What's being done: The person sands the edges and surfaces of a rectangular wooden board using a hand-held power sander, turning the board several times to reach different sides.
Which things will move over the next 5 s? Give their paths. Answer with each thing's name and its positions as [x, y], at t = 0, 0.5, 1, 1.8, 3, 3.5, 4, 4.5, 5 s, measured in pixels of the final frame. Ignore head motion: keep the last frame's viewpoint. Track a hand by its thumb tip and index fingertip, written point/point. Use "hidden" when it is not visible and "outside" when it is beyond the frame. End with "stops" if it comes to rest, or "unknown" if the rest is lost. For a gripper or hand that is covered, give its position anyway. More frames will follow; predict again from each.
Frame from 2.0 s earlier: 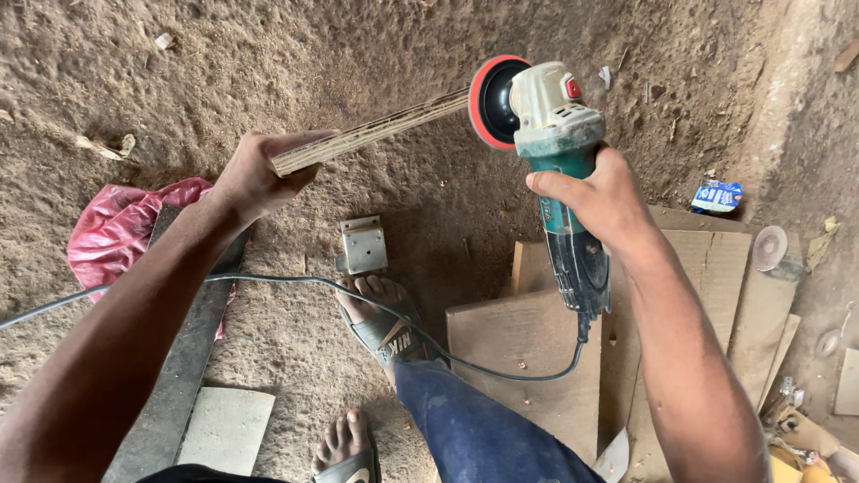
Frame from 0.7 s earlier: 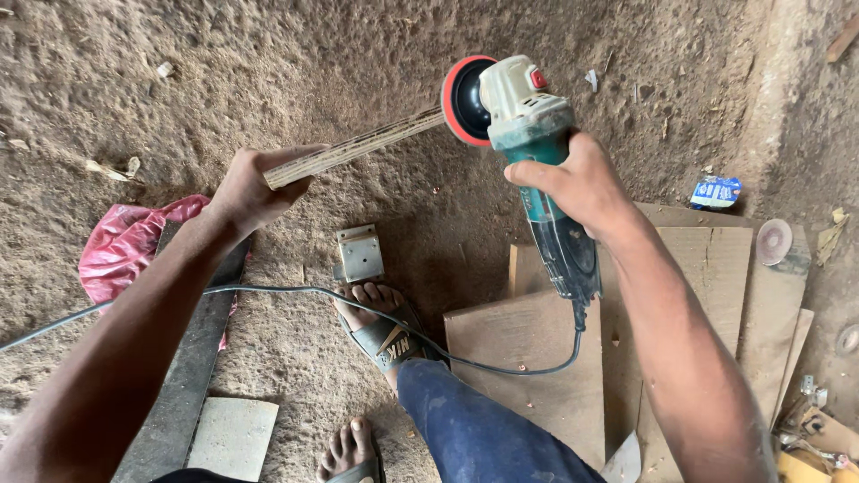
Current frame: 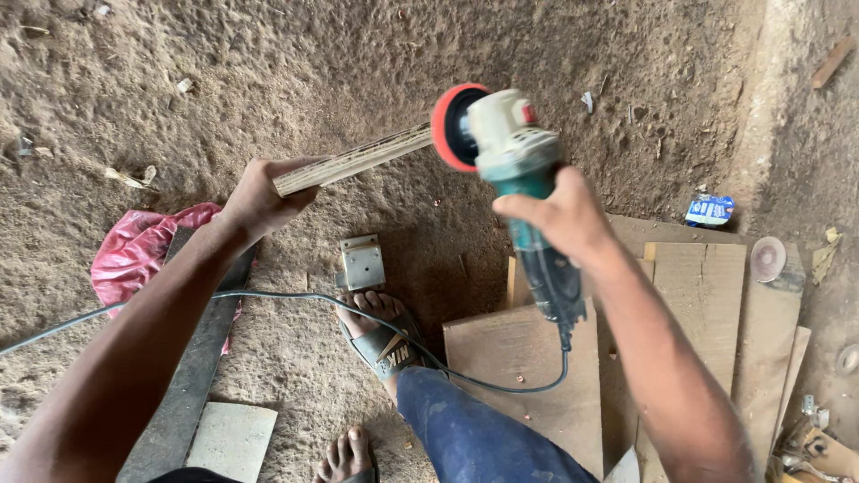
rectangular plywood board: [368, 154] [365, 156] [368, 148] [309, 130] [265, 100] [334, 141] [320, 143] [346, 113] [358, 105]
teal power sander with red disc: [526, 192] [530, 195] [570, 178] [564, 237] [550, 245] [579, 234] [439, 223] [363, 235] [352, 235]
left hand: [311, 190]/[321, 166] [310, 191]/[320, 166] [299, 191]/[304, 164] [387, 168]/[329, 114] [309, 182]/[255, 109] [289, 190]/[287, 162] [280, 185]/[280, 161] [281, 187]/[273, 160] [288, 184]/[281, 155]
right hand: [501, 210]/[511, 191] [506, 210]/[521, 185] [546, 184]/[553, 174] [546, 235]/[553, 230] [536, 240]/[539, 234] [561, 233]/[564, 217] [421, 252]/[429, 214] [346, 268]/[356, 218] [337, 265]/[345, 224]

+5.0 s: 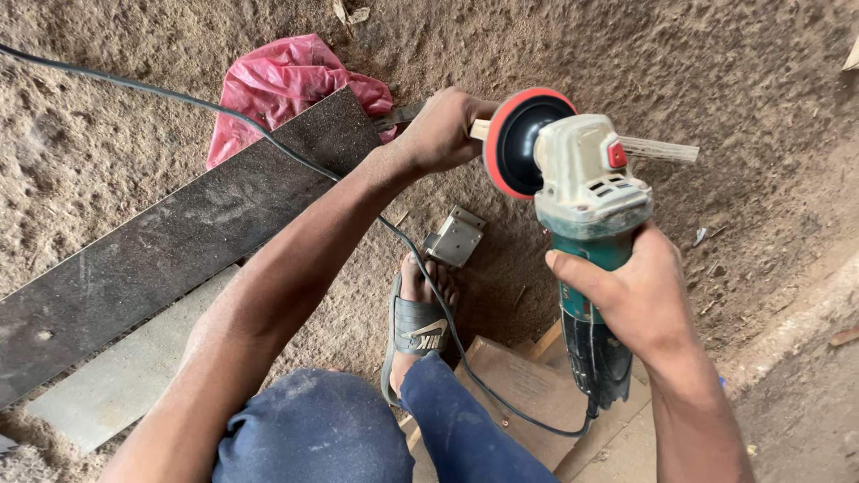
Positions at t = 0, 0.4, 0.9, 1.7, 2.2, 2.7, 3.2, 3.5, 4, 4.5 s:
rectangular plywood board: [628, 146] [622, 138] [619, 131] [638, 134] [633, 135] [635, 130] [633, 140] [530, 127] [585, 137] [626, 137]
teal power sander with red disc: [591, 250] [585, 251] [588, 253] [602, 248] [594, 243] [608, 252] [601, 252] [619, 252] [695, 254] [717, 299]
left hand: [491, 141]/[514, 117] [499, 142]/[515, 114] [499, 136]/[516, 114] [491, 133]/[517, 111] [500, 139]/[511, 115] [493, 133]/[519, 110] [494, 139]/[519, 115] [495, 136]/[520, 120] [493, 133]/[514, 119] [532, 180]/[548, 145]
right hand: [559, 262]/[575, 232] [557, 263]/[573, 227] [557, 268]/[574, 237] [566, 259]/[579, 226] [560, 254]/[575, 220] [572, 260]/[586, 227] [571, 263]/[579, 226] [591, 260]/[601, 234] [677, 257]/[681, 240] [707, 300]/[707, 283]

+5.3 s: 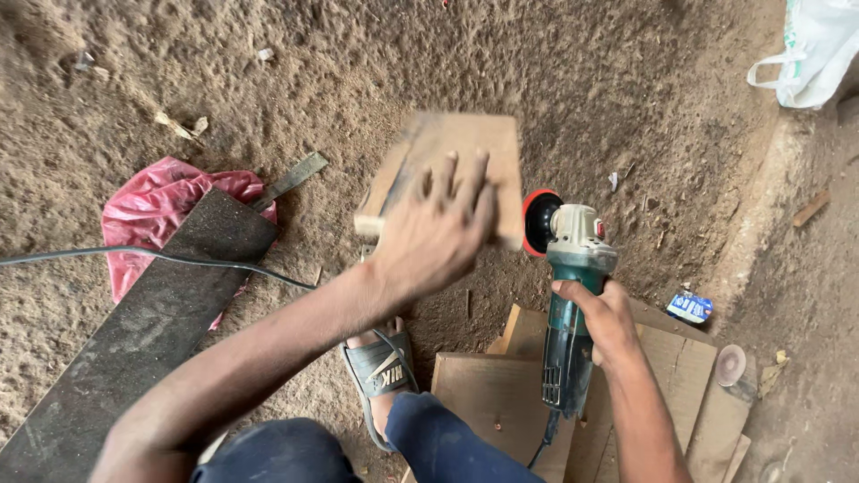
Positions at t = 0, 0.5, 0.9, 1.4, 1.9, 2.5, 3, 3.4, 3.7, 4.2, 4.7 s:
rectangular plywood board: [450, 174] [393, 194] [412, 189] [412, 189] [412, 189] [412, 189] [407, 186] [427, 191] [465, 176] [460, 159] [464, 159]
teal power sander with red disc: [574, 287] [563, 305] [568, 273] [577, 272] [538, 222] [526, 219] stops
left hand: [467, 217]/[470, 181] [375, 302]/[395, 247] [507, 381]/[525, 321] [523, 362]/[499, 333] [485, 288]/[469, 264] [473, 267]/[458, 246] [334, 215]/[302, 208] [340, 195]/[334, 246] [359, 204]/[385, 238] [361, 197]/[392, 216] [364, 195]/[394, 214]
right hand: [559, 288]/[561, 282] [553, 302]/[555, 291] [569, 262]/[561, 259] [579, 269]/[552, 259] [505, 229]/[507, 231] [502, 231]/[505, 250] [425, 253]/[425, 243] [455, 249]/[438, 230] [460, 249]/[445, 233] [434, 214]/[436, 176] [435, 212]/[432, 177]

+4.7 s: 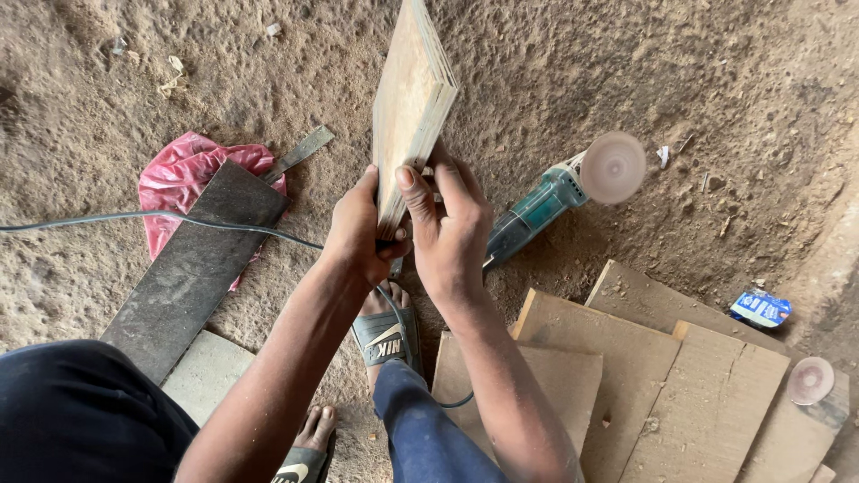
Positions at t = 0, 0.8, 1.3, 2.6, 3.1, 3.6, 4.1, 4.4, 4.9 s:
rectangular plywood board: [412, 114] [427, 152] [383, 177] [437, 130] [414, 142] [408, 146] [399, 146] [407, 152] [407, 148]
left hand: [371, 166]/[401, 186] [374, 199]/[403, 223] [358, 226]/[387, 244] [389, 200]/[395, 179] [360, 240]/[363, 183] [358, 239]/[357, 187] [359, 238]/[357, 189] [356, 241]/[358, 196] [356, 227]/[359, 199]
right hand: [405, 176]/[418, 143] [481, 135]/[450, 129] [420, 64]/[399, 71] [469, 124]/[499, 80] [484, 90]/[500, 67] [427, 148]/[460, 149] [360, 228]/[371, 203] [434, 157]/[452, 183] [405, 220]/[406, 201]

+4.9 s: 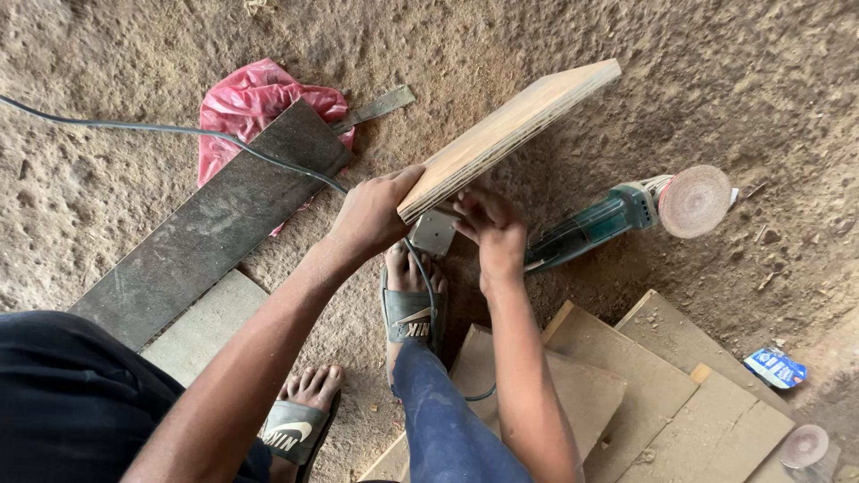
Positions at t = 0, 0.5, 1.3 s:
left hand: [413, 202]/[423, 173] [413, 202]/[420, 170] [402, 173]/[425, 144]
right hand: [466, 205]/[468, 184] [446, 210]/[459, 200] [544, 235]/[544, 229]

